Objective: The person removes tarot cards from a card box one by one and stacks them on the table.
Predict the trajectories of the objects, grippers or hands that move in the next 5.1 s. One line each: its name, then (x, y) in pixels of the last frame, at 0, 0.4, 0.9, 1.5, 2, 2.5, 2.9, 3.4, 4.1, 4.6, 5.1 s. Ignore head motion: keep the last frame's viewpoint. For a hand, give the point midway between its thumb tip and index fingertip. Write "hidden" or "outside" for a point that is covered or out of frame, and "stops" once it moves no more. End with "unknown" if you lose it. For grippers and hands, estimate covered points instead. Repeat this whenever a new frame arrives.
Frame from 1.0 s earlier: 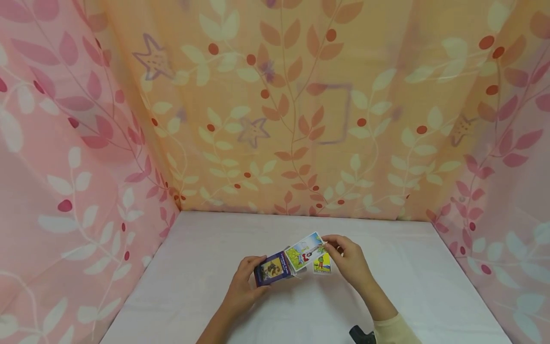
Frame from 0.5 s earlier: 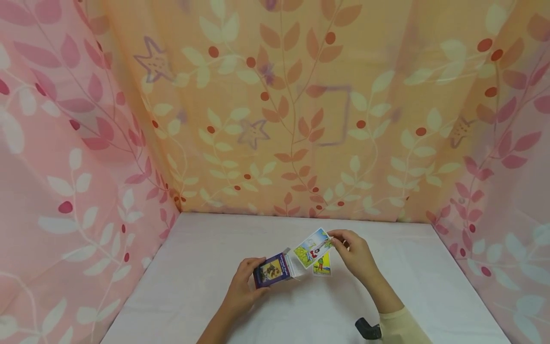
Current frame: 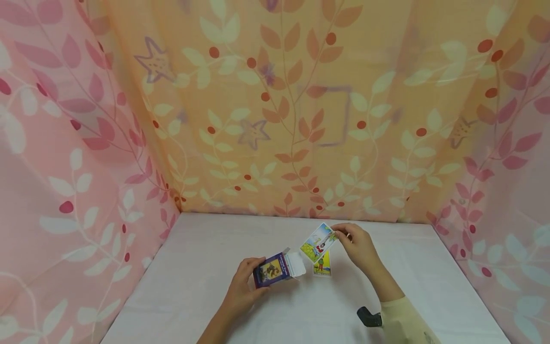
tarot card with blue sky and green meadow: (319, 243) (322, 244) (322, 246) (322, 252) (321, 257) stops
right hand: (334, 232) (334, 231) (333, 233) (331, 237) (329, 241) stops

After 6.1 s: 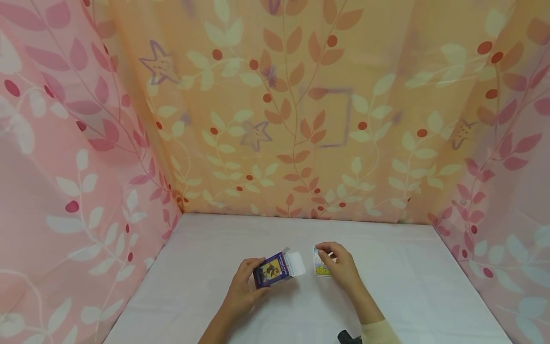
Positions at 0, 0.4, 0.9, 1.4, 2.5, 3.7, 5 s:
right hand: (317, 251) (309, 256) (298, 264) (293, 270) (291, 273) (295, 269) (309, 256)

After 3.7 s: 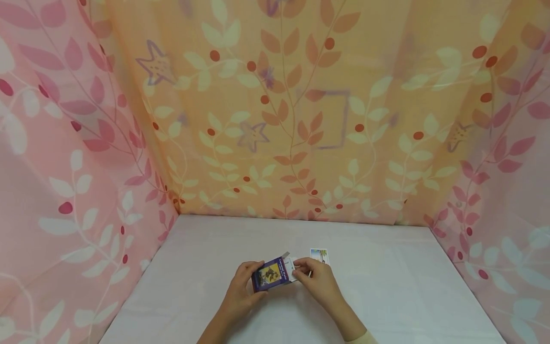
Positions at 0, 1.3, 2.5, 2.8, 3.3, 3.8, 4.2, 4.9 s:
white tarot card with red-robed figure: (290, 268) (292, 263) (303, 259) (307, 259) (312, 260) (316, 256) (318, 255) (321, 258)
right hand: (292, 271) (306, 258) (321, 249) (324, 248) (325, 247) (329, 242) (329, 239) (325, 242)

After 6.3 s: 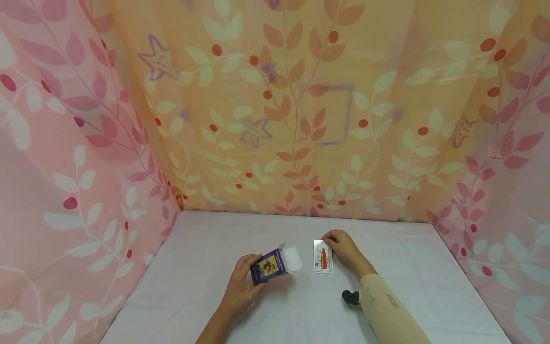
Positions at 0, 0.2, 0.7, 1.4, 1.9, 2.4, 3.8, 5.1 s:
right hand: (323, 241) (323, 242) (322, 243) (322, 244) (323, 241) (320, 240) (300, 258) (288, 268)

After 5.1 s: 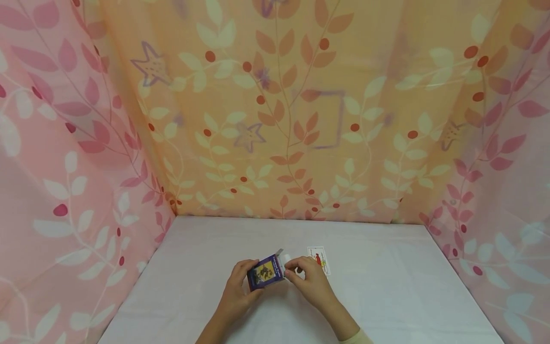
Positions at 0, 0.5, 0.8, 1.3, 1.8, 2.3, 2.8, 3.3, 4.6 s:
tarot card with busy multicolored picture: hidden hidden hidden hidden (284, 265) (285, 265) (286, 263) (287, 262) (296, 254)
right hand: (284, 272) (283, 272) (284, 273) (285, 272) (287, 271) (289, 268) (293, 264) (297, 260) (314, 248)

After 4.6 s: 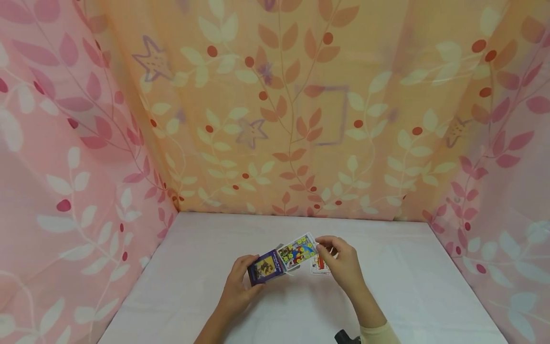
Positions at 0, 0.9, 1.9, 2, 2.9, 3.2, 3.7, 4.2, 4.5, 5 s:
tarot card with busy multicolored picture: (298, 251) (311, 246) (318, 238) (318, 238) (320, 249) (320, 253) (320, 257) stops
right hand: (316, 246) (325, 232) (325, 223) (325, 222) (324, 231) (322, 236) (321, 241) stops

